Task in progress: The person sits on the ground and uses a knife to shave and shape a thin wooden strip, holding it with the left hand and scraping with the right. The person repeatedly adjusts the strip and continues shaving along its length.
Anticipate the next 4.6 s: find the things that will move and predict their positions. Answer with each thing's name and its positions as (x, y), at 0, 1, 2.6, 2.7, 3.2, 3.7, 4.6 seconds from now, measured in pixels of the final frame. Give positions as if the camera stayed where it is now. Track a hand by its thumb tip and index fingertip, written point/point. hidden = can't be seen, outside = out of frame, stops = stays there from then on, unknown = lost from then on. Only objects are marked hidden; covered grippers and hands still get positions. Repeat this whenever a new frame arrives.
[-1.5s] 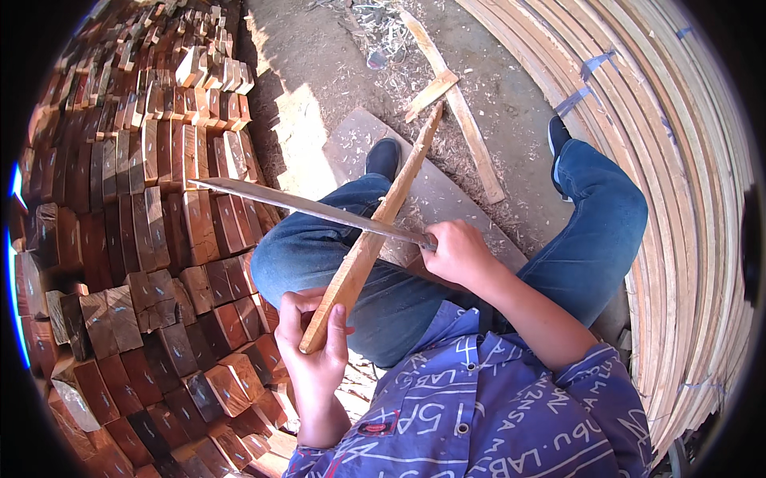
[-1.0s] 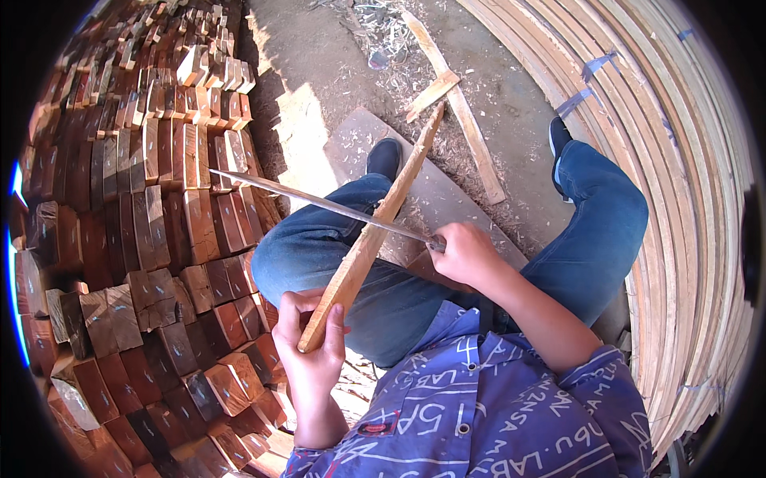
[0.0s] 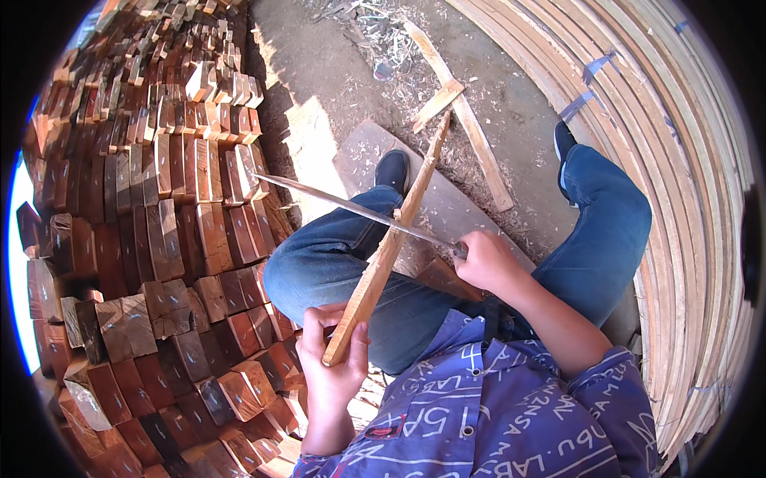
long tapered wooden strip: (395, 235) (380, 227) (405, 233) (405, 233) (391, 231) (375, 242) (363, 248)
machete with wooden handle: (364, 212) (379, 163) (357, 208) (350, 213) (324, 240) (350, 225) (357, 214)
left hand: (355, 319)/(340, 319) (338, 312)/(322, 313) (355, 328)/(349, 315) (354, 328)/(348, 315) (337, 326)/(335, 313) (336, 328)/(338, 318) (346, 323)/(356, 311)
right hand: (455, 259)/(460, 253) (437, 233)/(456, 243) (429, 270)/(442, 266) (429, 270)/(443, 266) (424, 274)/(432, 270) (435, 263)/(445, 261) (431, 253)/(442, 249)

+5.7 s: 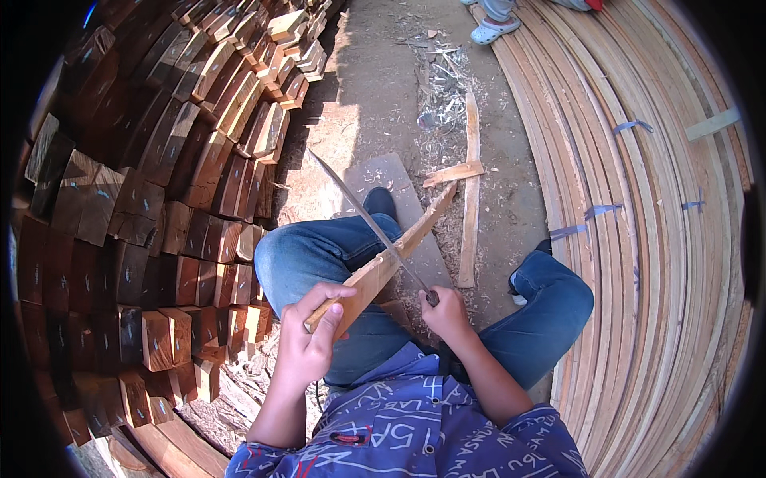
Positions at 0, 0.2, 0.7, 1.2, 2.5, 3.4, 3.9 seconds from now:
long tapered wooden strip: (389, 257) (378, 254) (371, 252) (367, 249) (389, 255) stops
machete with wooden handle: (375, 227) (350, 217) (324, 220) (316, 223) (360, 226) (357, 225) (377, 216)
left hand: (336, 304)/(350, 296) (320, 291)/(334, 283) (302, 280)/(315, 266) (296, 276)/(292, 273) (323, 294)/(315, 285) (320, 290)/(308, 286) (321, 286)/(309, 285)
right hand: (421, 293)/(427, 295) (406, 303)/(415, 305) (395, 305)/(402, 301) (393, 306)/(400, 302) (415, 290)/(420, 283) (415, 294)/(421, 292) (427, 284)/(431, 285)

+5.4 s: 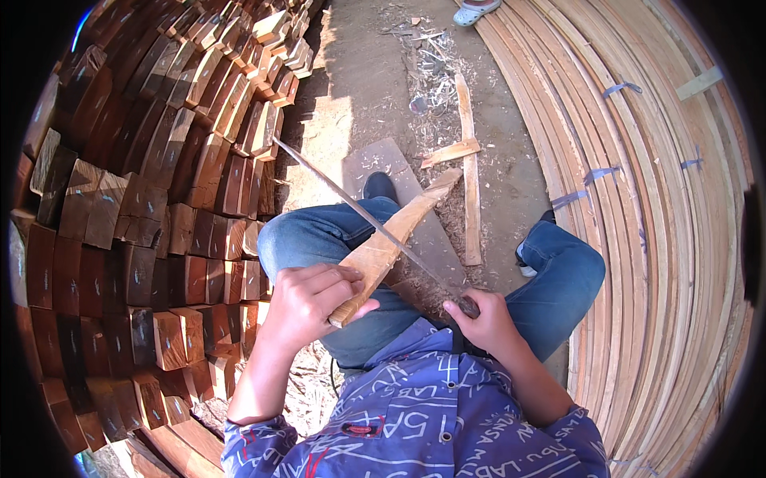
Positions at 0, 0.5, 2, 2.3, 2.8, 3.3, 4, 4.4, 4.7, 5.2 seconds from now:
long tapered wooden strip: (391, 235) (385, 228) (390, 223) (393, 220) (396, 216) (376, 219) (378, 225) (377, 222) stops
machete with wooden handle: (373, 221) (340, 232) (407, 211) (357, 203) (356, 203) (315, 230) (350, 236) (356, 215) (338, 217) (327, 215)
left hand: (372, 302)/(350, 293) (363, 291)/(336, 285) (353, 283)/(313, 292) (357, 280)/(322, 282) (340, 276)/(314, 279) (319, 276)/(290, 279) (324, 284)/(295, 287) (325, 273)/(294, 275) (322, 271)/(292, 275) (321, 269)/(288, 272)
right hand: (446, 307)/(460, 305) (421, 292)/(431, 293) (453, 272)/(459, 273) (420, 282)/(431, 283) (423, 278)/(430, 279) (403, 296)/(411, 293) (425, 284)/(430, 280) (426, 274)/(432, 275) (416, 282)/(423, 281) (409, 283)/(417, 280)

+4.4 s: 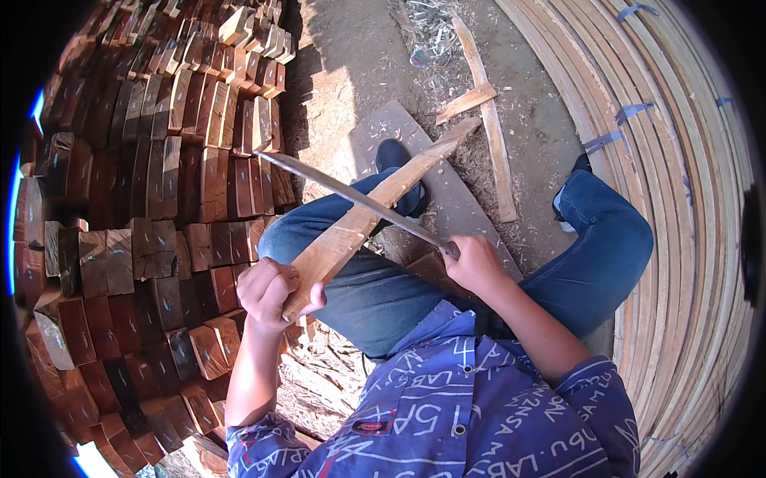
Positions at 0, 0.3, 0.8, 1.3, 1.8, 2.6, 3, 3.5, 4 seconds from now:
long tapered wooden strip: (369, 213) (366, 211) (365, 208) (364, 209) (359, 211) (364, 215) (372, 218) (348, 176) (317, 136)
machete with wooden handle: (359, 198) (337, 207) (325, 208) (298, 240) (304, 214) (322, 220) (410, 172) (439, 184) (559, 207)
left hand: (321, 278)/(290, 287) (318, 277)/(288, 287) (316, 276)/(284, 285) (311, 277)/(283, 287) (313, 270)/(283, 280) (316, 281)/(289, 291) (325, 288)/(299, 298) (277, 211)/(258, 221) (276, 110)/(245, 138)
right hand: (445, 251)/(452, 250) (432, 264)/(440, 260) (424, 266)/(434, 261) (420, 273)/(426, 263) (418, 267)/(426, 261) (423, 265)/(429, 257) (464, 232)/(471, 232) (467, 257)/(480, 257) (539, 262)/(544, 265)

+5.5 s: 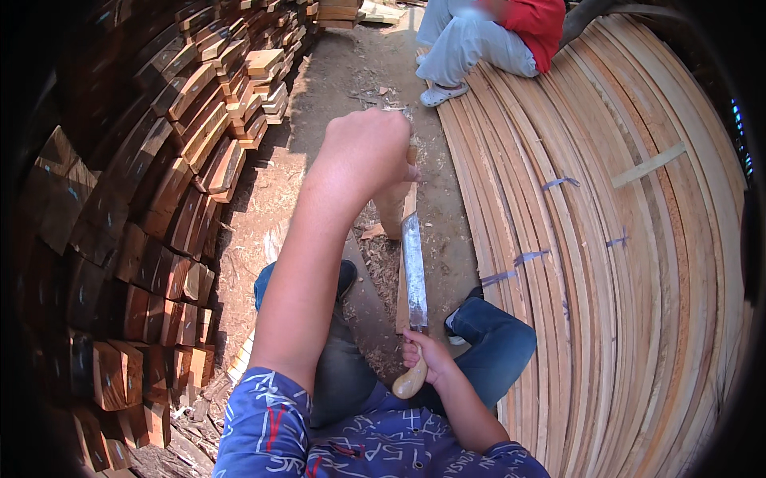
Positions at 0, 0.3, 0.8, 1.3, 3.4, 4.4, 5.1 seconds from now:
long tapered wooden strip: (393, 206) (345, 193) (310, 217) (308, 217) (326, 263) (338, 258) (333, 260)
machete with wooden handle: (416, 293) (436, 327) (462, 329) (436, 335) (429, 295) (413, 263) (425, 205)
left hand: (411, 176)/(388, 150) (315, 141)/(294, 135) (213, 169)/(212, 175) (214, 183)/(216, 181) (236, 268)/(212, 255) (319, 275)/(319, 266) (325, 276)/(322, 273)
right hand: (404, 329)/(408, 338) (424, 349)/(432, 357) (446, 347)/(451, 354) (421, 354)/(428, 360) (412, 329)/(417, 336) (417, 286)/(421, 293) (434, 230)/(440, 241)

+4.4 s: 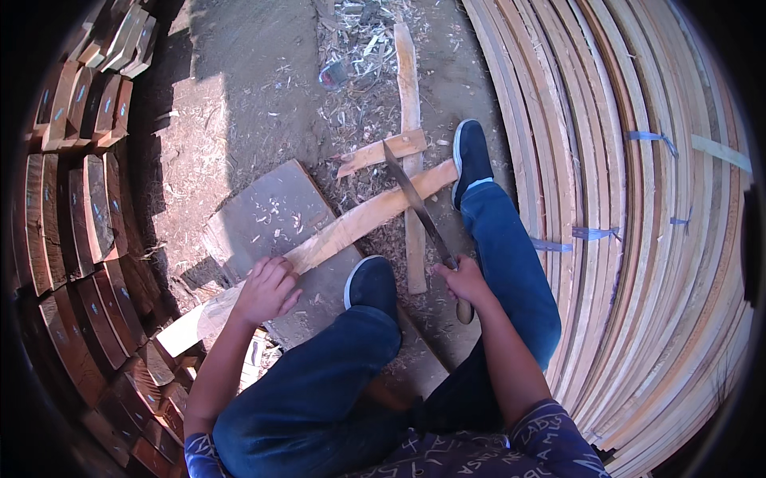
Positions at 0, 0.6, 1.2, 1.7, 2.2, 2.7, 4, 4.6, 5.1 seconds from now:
long tapered wooden strip: (314, 251) (307, 254) (305, 260) (302, 262) (304, 262) (298, 251) (298, 260) stops
machete with wooden handle: (429, 223) (449, 142) (451, 143) (456, 114) (468, 105) (447, 105) (405, 175) (387, 147) (410, 166)
left hand: (295, 290)/(289, 279) (303, 287)/(296, 281) (298, 284)/(301, 278) (298, 282)/(302, 276) (307, 283)/(302, 276) (299, 271)/(296, 264) (303, 278)/(298, 272) stops
right hand: (438, 266)/(444, 271) (470, 199)/(477, 210) (472, 195)/(480, 209) (472, 181)/(477, 196) (475, 185)/(486, 197) (468, 169)/(473, 183) (465, 219)/(485, 216) (455, 205)/(473, 196) (469, 216)/(486, 212)

